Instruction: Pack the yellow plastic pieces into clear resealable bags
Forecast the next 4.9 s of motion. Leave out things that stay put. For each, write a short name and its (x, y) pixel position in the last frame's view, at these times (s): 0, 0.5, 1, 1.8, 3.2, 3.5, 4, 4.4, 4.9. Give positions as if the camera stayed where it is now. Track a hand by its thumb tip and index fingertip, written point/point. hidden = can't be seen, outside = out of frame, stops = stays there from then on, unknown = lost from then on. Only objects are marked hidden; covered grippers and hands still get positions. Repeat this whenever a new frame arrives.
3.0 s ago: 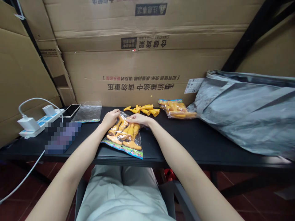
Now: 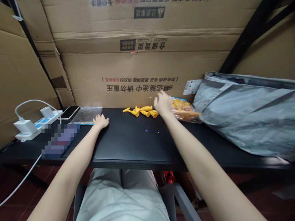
clear resealable bag with colorful header: (88, 115) (94, 114) (95, 114) (111, 116) (104, 114) (104, 114) (107, 115) (110, 115) (116, 117)
yellow plastic leg-shaped piece: (131, 111) (131, 111) (133, 113) (137, 107) (128, 119) (126, 120) (125, 118) (126, 120) (118, 120)
left hand: (108, 118)/(103, 115) (110, 119)/(108, 116) (106, 119)/(107, 118) (106, 123)/(112, 123) (117, 119)/(114, 121) (116, 119)/(114, 121) (120, 119)/(121, 120) (124, 120)/(125, 122) (101, 115)/(98, 111)
right hand: (156, 98)/(156, 95) (135, 117)/(132, 114) (139, 116)/(139, 112) (140, 112)/(140, 109) (133, 123)/(131, 119) (131, 124)/(129, 120) (128, 121)/(127, 117) (124, 124)/(123, 120) (123, 125)/(122, 119)

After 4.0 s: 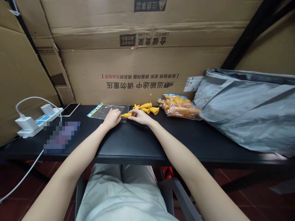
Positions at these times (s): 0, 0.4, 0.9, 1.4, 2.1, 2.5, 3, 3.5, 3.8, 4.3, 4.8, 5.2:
clear resealable bag with colorful header: (107, 112) (110, 112) (116, 115) (123, 115) (126, 116) (126, 116) (126, 116) (123, 118) (122, 119) (115, 115) stops
yellow plastic leg-shaped piece: (125, 115) (126, 117) (118, 117) (119, 116) (118, 117) (118, 116) (117, 118) (119, 122) (118, 123) (111, 119) stops
left hand: (120, 116)/(121, 118) (124, 117)/(125, 119) (101, 112)/(98, 109) (108, 116)/(108, 112) (112, 115)/(110, 113) (112, 115)/(111, 112) (112, 115)/(110, 112) (119, 115)/(121, 113) (119, 115)/(121, 114) (109, 113)/(112, 114) stops
right hand: (128, 118)/(127, 114) (124, 121)/(123, 117) (123, 122)/(122, 116) (124, 120)/(124, 115) (124, 121)/(123, 116) (124, 121)/(123, 118) (123, 122)/(122, 118) (123, 123)/(119, 120) (122, 122)/(120, 121) (141, 109)/(138, 106) (140, 114)/(139, 111) (143, 113)/(144, 111)

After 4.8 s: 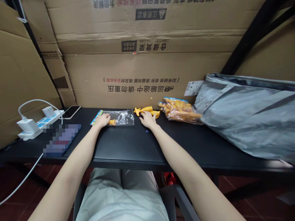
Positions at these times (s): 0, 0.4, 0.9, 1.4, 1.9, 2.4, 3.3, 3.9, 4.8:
clear resealable bag with colorful header: (115, 118) (115, 117) (115, 117) (115, 117) (115, 118) (117, 121) (123, 122) (123, 122) (120, 121)
yellow plastic leg-shaped piece: (112, 122) (112, 122) (112, 122) (112, 122) (112, 122) (114, 125) stops
yellow plastic leg-shaped piece: hidden hidden (147, 110) (142, 110) (132, 114) (126, 118) (122, 118) stops
left hand: (110, 116)/(112, 118) (110, 116)/(111, 117) (110, 116)/(111, 118) (110, 116)/(111, 118) (110, 116)/(111, 117) (115, 118)/(115, 116) (112, 109)/(118, 111) (109, 108)/(116, 112) (118, 118)/(118, 116)
right hand: (140, 117)/(140, 114) (144, 116)/(145, 114) (144, 107)/(147, 105) (143, 106)/(144, 105) (133, 114)/(135, 111) (130, 120)/(130, 119) (124, 121)/(125, 118) (123, 125)/(124, 125) (125, 123)/(122, 121)

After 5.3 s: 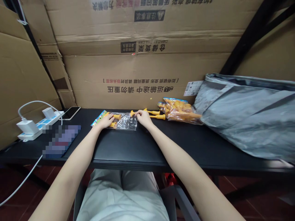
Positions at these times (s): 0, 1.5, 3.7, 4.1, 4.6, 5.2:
yellow plastic leg-shaped piece: (136, 114) (147, 105) (125, 118) (120, 116) (121, 116) (124, 117)
right hand: (138, 116)/(133, 116) (142, 106)/(146, 102) (132, 120)/(132, 121) (128, 122)/(127, 119) stops

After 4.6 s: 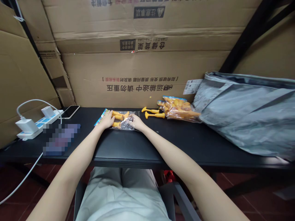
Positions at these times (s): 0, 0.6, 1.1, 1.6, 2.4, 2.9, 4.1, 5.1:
yellow plastic leg-shaped piece: (156, 115) (156, 115) (156, 115) (159, 115) (142, 123) (142, 124) (132, 116) (128, 117)
left hand: (114, 116)/(112, 111) (114, 116)/(114, 111) (116, 117)/(118, 114) (112, 115)/(115, 114) (112, 115)/(113, 113) (112, 115)/(114, 113) (109, 113)/(108, 109) (113, 113)/(112, 111)
right hand: (128, 122)/(127, 118) (127, 122)/(125, 116) (129, 120)/(126, 112) (145, 115)/(145, 112) (138, 113)/(139, 118) (139, 119)/(141, 119) (139, 119)/(138, 117) (132, 120)/(130, 119)

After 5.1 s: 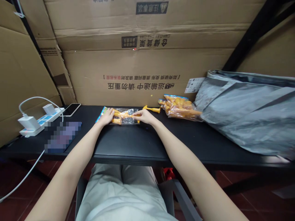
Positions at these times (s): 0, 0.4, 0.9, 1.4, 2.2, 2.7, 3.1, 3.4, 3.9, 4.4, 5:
yellow plastic leg-shaped piece: (129, 115) (126, 115) (124, 117) (124, 116) (125, 116) (125, 116) (125, 116) (123, 115) hidden hidden hidden
yellow plastic leg-shaped piece: (152, 109) (152, 109) (152, 109) (152, 109) (151, 109) (147, 110) (146, 116) (143, 117) (133, 115) (126, 116) (124, 115)
right hand: (132, 118)/(131, 117) (132, 118)/(131, 117) (129, 120)/(129, 119) (129, 119)/(128, 119) (148, 113)/(151, 108) (149, 113)/(150, 111) (150, 109)/(147, 107) (147, 118)/(142, 117) (138, 118)/(136, 116) (129, 119)/(127, 117) (130, 117)/(127, 117)

